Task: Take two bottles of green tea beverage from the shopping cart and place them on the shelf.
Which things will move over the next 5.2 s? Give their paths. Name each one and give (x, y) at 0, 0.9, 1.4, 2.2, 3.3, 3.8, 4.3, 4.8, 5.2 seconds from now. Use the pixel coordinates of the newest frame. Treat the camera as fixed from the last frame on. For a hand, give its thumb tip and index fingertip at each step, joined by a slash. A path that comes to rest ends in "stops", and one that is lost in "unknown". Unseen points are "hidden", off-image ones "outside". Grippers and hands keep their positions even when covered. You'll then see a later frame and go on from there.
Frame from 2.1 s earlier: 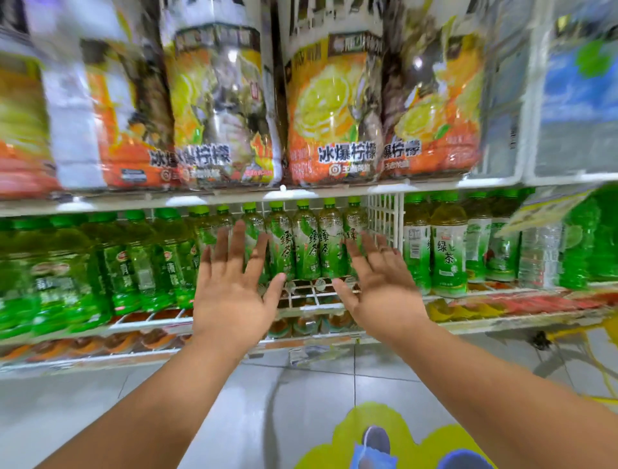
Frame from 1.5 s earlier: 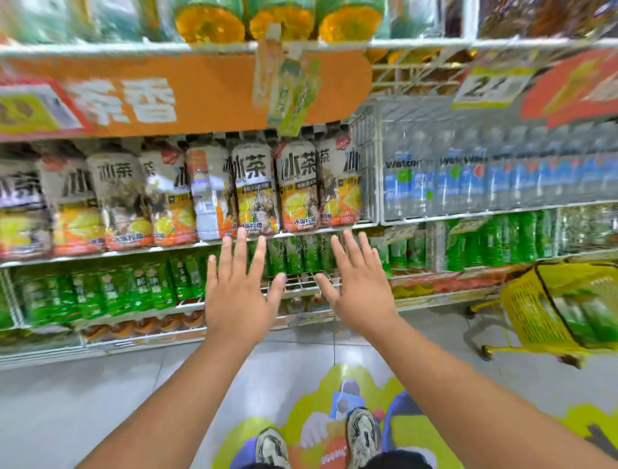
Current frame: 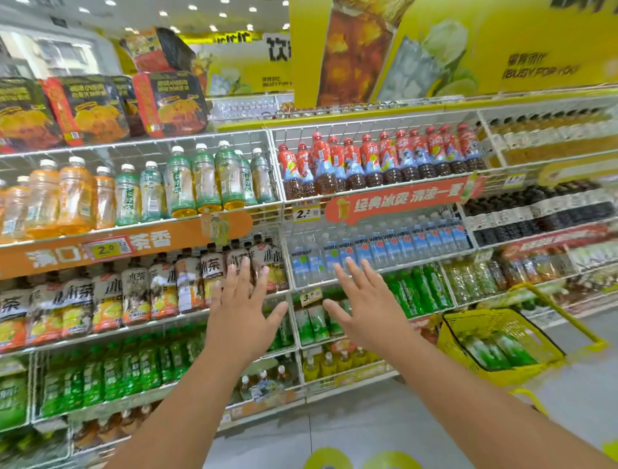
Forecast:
left hand: (285, 299)/(265, 264) (557, 326)/(513, 276) outside/(617, 262) (597, 240)/(574, 220) (516, 320)/(493, 311) (480, 354)/(458, 348) (481, 357)/(465, 358) (481, 362)/(469, 363) (483, 357)/(468, 357)
right hand: (325, 299)/(336, 262) (587, 334)/(593, 289) outside outside (532, 310)/(525, 300) (508, 341)/(506, 330) (505, 351)/(509, 347) stops

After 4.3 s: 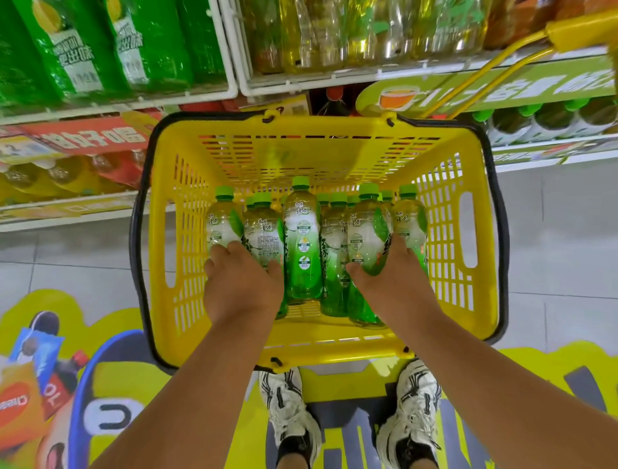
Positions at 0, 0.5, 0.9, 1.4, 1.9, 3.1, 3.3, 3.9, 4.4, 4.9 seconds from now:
green tea bottle: (265, 251) (266, 250) (264, 251) (246, 223) hidden hidden hidden hidden hidden hidden
green tea bottle: (368, 253) (368, 252) (372, 251) (421, 214) hidden hidden hidden hidden hidden hidden
left hand: (276, 262)/(237, 254) (283, 265)/(252, 260) (281, 262)/(242, 255) (287, 224)/(229, 195) unknown
right hand: (348, 264)/(381, 245) (344, 263)/(374, 258) (351, 260)/(378, 257) (394, 246)/(421, 201) unknown

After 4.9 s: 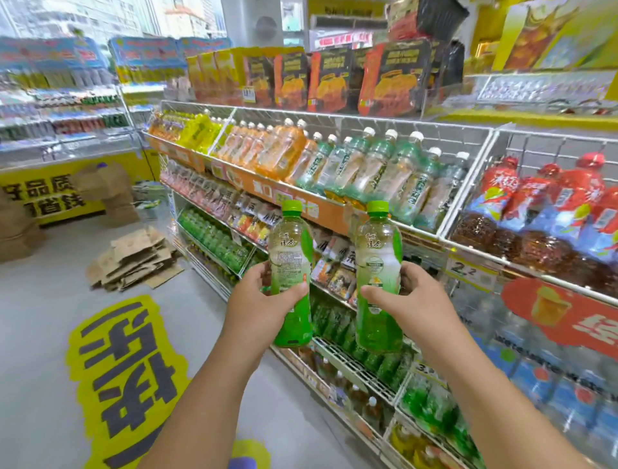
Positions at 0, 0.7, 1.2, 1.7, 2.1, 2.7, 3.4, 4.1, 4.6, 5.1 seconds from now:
green tea bottle: (291, 274) (218, 175) (229, 177) (235, 214) (269, 272) (301, 301) (322, 306) (324, 309) (314, 305) (314, 305)
green tea bottle: (379, 278) (237, 177) (244, 178) (247, 224) (280, 284) (311, 312) (332, 315) (335, 318) (327, 313) (327, 313)
left hand: (307, 284)/(288, 267) (262, 207)/(258, 195) (274, 221)/(272, 211) (269, 266)/(274, 255) (285, 311)/(288, 300) (320, 329)/(318, 322) (343, 326)/(335, 320) (343, 329)/(330, 333) (337, 326)/(340, 315) (311, 314)/(318, 299)
right hand: (364, 285)/(378, 271) (280, 214)/(309, 211) (292, 226)/(312, 221) (277, 274)/(290, 267) (294, 322)/(305, 317) (322, 339)/(332, 337) (344, 332)/(356, 336) (346, 337)/(358, 338) (344, 330)/(359, 323) (317, 319)/(337, 313)

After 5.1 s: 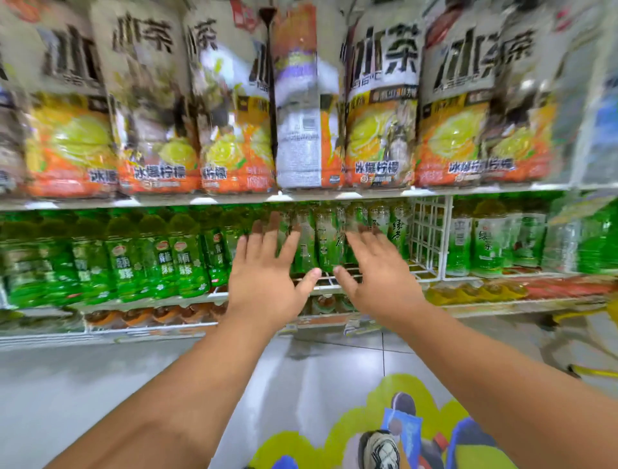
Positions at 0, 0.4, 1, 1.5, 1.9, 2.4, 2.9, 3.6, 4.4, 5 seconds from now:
left hand: (317, 265)/(293, 225) (361, 238)/(307, 149) unknown
right hand: (335, 264)/(351, 225) (398, 221)/(429, 143) unknown

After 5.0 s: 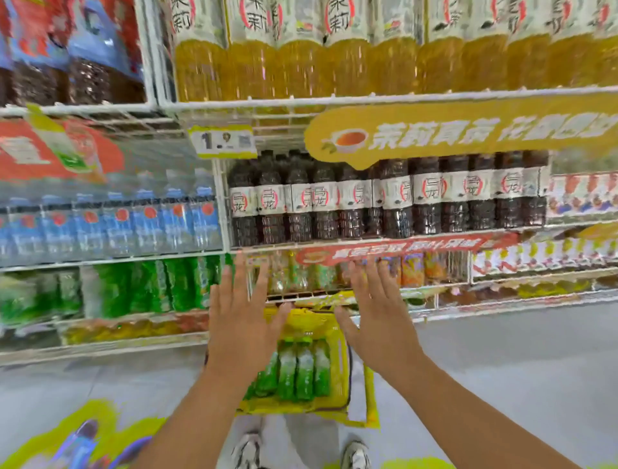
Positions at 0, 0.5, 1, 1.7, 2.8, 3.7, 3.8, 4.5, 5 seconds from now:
green tea bottle: (287, 367) (287, 367) (287, 367) (265, 352) (264, 351) hidden hidden hidden hidden
green tea bottle: (305, 368) (305, 368) (305, 368) (286, 366) (320, 327) (338, 98) (326, 67) (326, 37) hidden
left hand: (285, 304)/(263, 270) (282, 349)/(263, 333) (274, 368)/(261, 349) (279, 362)/(264, 360) (283, 332)/(273, 324) (143, 74)/(132, 83) (82, 11)/(97, 32) (30, 54)/(19, 60) unknown
right hand: (336, 306)/(352, 268) (302, 347)/(312, 317) (280, 369)/(295, 347) (283, 376)/(292, 368) (311, 331)/(322, 314) (298, 104)/(349, 74) (291, 75)/(346, 46) (296, 74)/outside outside

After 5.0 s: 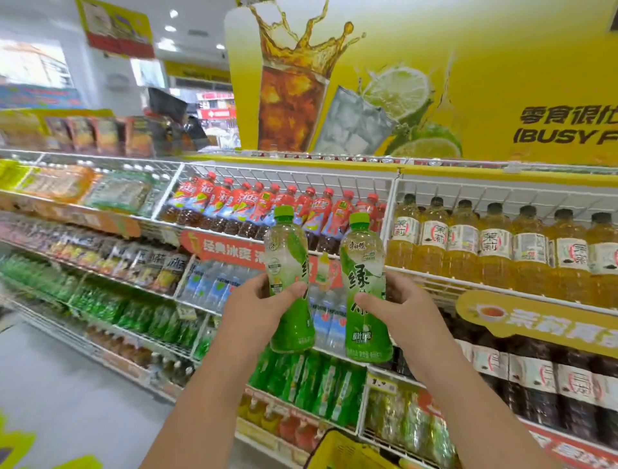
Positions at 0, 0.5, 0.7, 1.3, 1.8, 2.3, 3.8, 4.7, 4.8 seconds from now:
green tea bottle: (288, 279) (74, 269) (34, 259) (29, 225) (35, 212) (56, 217) (146, 332) (182, 323) (182, 324)
green tea bottle: (365, 288) (146, 266) (97, 258) (76, 218) (66, 211) (76, 221) (152, 338) (189, 325) (190, 326)
left hand: (297, 282)/(289, 277) (79, 268)/(86, 267) (40, 260)/(48, 258) (37, 228)/(37, 228) (38, 214)/(39, 213) (48, 214)/(69, 214) (146, 335)/(148, 330) (184, 327)/(179, 324) (183, 327)/(178, 322)
right hand: (348, 292)/(359, 270) (137, 274)/(154, 258) (86, 264)/(109, 251) (70, 223)/(84, 213) (56, 213)/(82, 208) (69, 223)/(100, 218) (146, 344)/(156, 336) (181, 326)/(197, 324) (184, 327)/(200, 325)

